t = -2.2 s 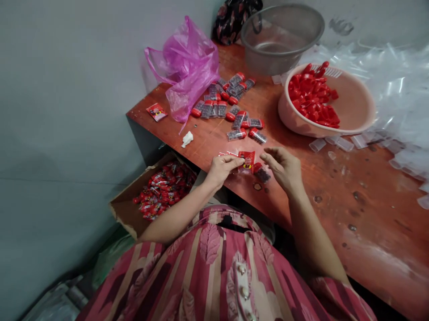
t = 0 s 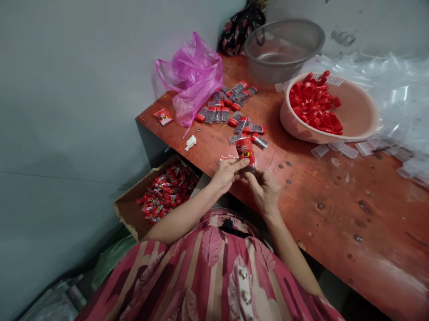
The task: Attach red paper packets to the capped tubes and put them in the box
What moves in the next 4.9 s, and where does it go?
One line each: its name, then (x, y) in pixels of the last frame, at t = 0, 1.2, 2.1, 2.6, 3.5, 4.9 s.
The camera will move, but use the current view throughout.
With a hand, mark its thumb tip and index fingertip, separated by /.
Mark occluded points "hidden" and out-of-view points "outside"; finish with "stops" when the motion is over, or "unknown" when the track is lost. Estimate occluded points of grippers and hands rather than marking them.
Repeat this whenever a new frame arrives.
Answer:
red printed packet: (245, 153) (228, 161) hidden hidden hidden hidden
clear tube with red cap: (247, 163) (232, 167) hidden hidden hidden hidden
red printed packet: hidden hidden (234, 165) (230, 163) (225, 151) (236, 152)
clear tube with red cap: (259, 141) (259, 141) (259, 141) (259, 141) (238, 170) (242, 165)
left hand: (249, 161)/(250, 163) (239, 172)/(241, 175) (231, 164)/(233, 160) (233, 165)/(232, 172) (226, 147)/(227, 153) (243, 162)/(242, 168)
right hand: (248, 175)/(251, 171) (238, 169)/(242, 170) (244, 163)/(245, 163) (236, 156)/(237, 154) (240, 174)/(240, 171) (244, 171)/(244, 170)

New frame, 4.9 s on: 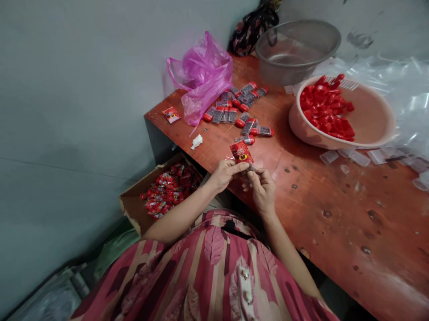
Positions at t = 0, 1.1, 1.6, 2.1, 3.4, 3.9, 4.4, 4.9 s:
red printed packet: (242, 153) (246, 156) (246, 154) (245, 152) (243, 158) (248, 154) (247, 155) (242, 141)
clear tube with red cap: (248, 167) (246, 168) (246, 170) (248, 169) (248, 170) (251, 171) (245, 171) (239, 172)
left hand: (249, 164)/(248, 170) (248, 162)/(250, 169) (247, 162)/(249, 167) (246, 157)/(244, 152) (249, 156)/(246, 157) (249, 155)/(248, 155) (249, 156)/(244, 163) (244, 143)/(240, 150)
right hand: (250, 173)/(250, 172) (236, 183)/(248, 156) (234, 183)/(248, 153) (250, 172)/(252, 164) (249, 176)/(250, 166) (252, 175)/(252, 166) unknown

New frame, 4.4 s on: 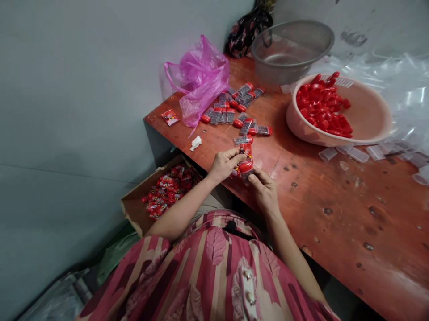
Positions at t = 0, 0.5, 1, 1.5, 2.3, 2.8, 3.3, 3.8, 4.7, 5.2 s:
red printed packet: (245, 154) (240, 141) (248, 151) (248, 151) (248, 150) (249, 147) (236, 140) (241, 147) (255, 168) (247, 162)
clear tube with red cap: (244, 171) (238, 172) (243, 179) (240, 177) (238, 176) (241, 178) (256, 171) (261, 167) (272, 170) (278, 171)
left hand: (247, 155)/(243, 162) (242, 142)/(238, 149) (249, 149)/(245, 156) (250, 150)/(246, 156) (250, 149)/(246, 154) (249, 144)/(247, 150) (236, 138)/(234, 144) (239, 148)/(239, 153) (252, 163)/(256, 163) (249, 155)/(245, 160)

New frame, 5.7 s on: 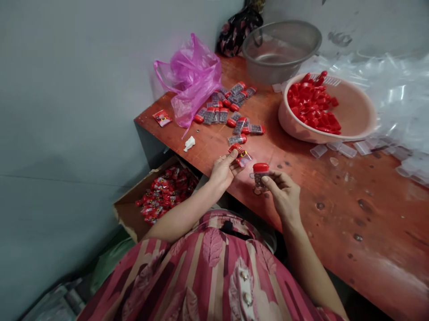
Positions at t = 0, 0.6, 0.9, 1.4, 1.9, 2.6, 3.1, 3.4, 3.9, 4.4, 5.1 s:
red printed packet: (239, 155) (244, 156) (249, 154) (241, 148) (243, 151) (244, 152) (240, 153) (237, 151) (242, 148) (242, 157) hidden
clear tube with red cap: (261, 174) (253, 170) (252, 169) (247, 164) (247, 165) (247, 167) (246, 167) (243, 165) (247, 163) (245, 164) hidden
left hand: (238, 149)/(237, 153) (252, 158)/(251, 160) (253, 162)/(253, 166) (248, 157)/(250, 161) (248, 156)/(249, 161) (250, 158)/(249, 164) (247, 158)/(245, 165) (244, 154)/(244, 160) (243, 157)/(245, 161) (249, 167)/(249, 170) (233, 169)/(235, 162)
right hand: (264, 177)/(264, 172) (256, 176)/(258, 170) (256, 176)/(258, 172) (254, 175)/(255, 168) (253, 178)/(256, 173) (253, 176)/(255, 174) (253, 175)/(255, 175) (251, 178)/(252, 173) (252, 175)/(253, 176) (248, 172)/(252, 169) (247, 169)/(248, 168)

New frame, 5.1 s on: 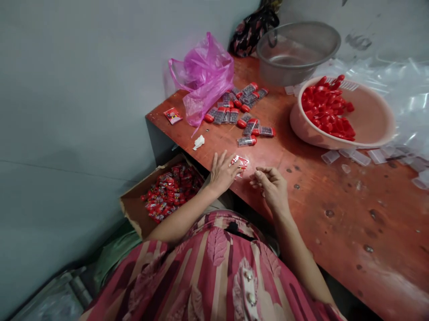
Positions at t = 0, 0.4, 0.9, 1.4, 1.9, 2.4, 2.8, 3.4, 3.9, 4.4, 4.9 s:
red printed packet: (240, 164) (247, 163) (241, 166) (230, 158) (228, 154) (242, 155) (243, 154) (242, 156) (242, 154) (246, 158) (257, 167)
clear tube with red cap: (265, 132) (265, 132) (263, 129) (267, 150) (259, 159) (247, 169) (249, 168) (249, 169) (247, 167) (248, 171) (252, 181)
left hand: (241, 170)/(244, 163) (244, 169)/(248, 162) (243, 165)/(241, 171) (231, 153)/(231, 158) (227, 150)/(227, 153) (244, 152)/(243, 158) (251, 161)/(251, 164) (251, 165)/(252, 165) (251, 162)/(249, 167) (251, 166)/(250, 171) (260, 177)/(257, 181)
right hand: (257, 171)/(258, 170) (251, 164)/(255, 157) (258, 141)/(256, 135) (269, 161)/(262, 151) (258, 163)/(258, 165) (247, 177)/(247, 173) (250, 176)/(250, 172) (249, 178)/(248, 175) (248, 176)/(249, 172) (254, 175)/(254, 174) (261, 151)/(261, 152)

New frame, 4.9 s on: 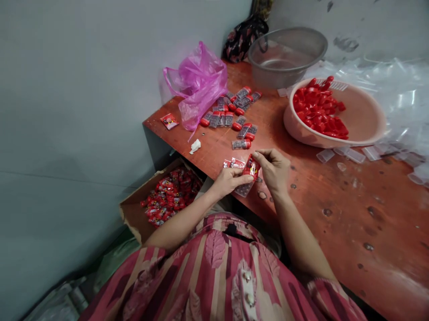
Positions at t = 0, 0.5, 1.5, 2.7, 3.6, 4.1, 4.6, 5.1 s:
red printed packet: (251, 169) (236, 148) (242, 155) hidden hidden hidden hidden hidden
clear tube with red cap: (246, 183) (238, 164) (244, 169) hidden hidden hidden hidden hidden
red printed packet: hidden hidden hidden (236, 167) (226, 165) (217, 159) (233, 155) (237, 153)
clear tube with red cap: (241, 144) (241, 144) (241, 144) (241, 144) (241, 141) (253, 155) (244, 169) (244, 167)
left hand: (254, 178)/(252, 183) (239, 156)/(241, 163) (247, 166)/(248, 172) (235, 169)/(238, 165) (226, 163)/(225, 169) (217, 153)/(217, 158) (233, 152)/(233, 159) (243, 161)/(243, 163)
right hand: (255, 153)/(255, 153) (249, 168)/(251, 163) (249, 176)/(250, 176) (250, 168)/(251, 177) (234, 138)/(245, 137) (246, 158)/(251, 157) (242, 176)/(246, 167) (243, 177)/(250, 170)

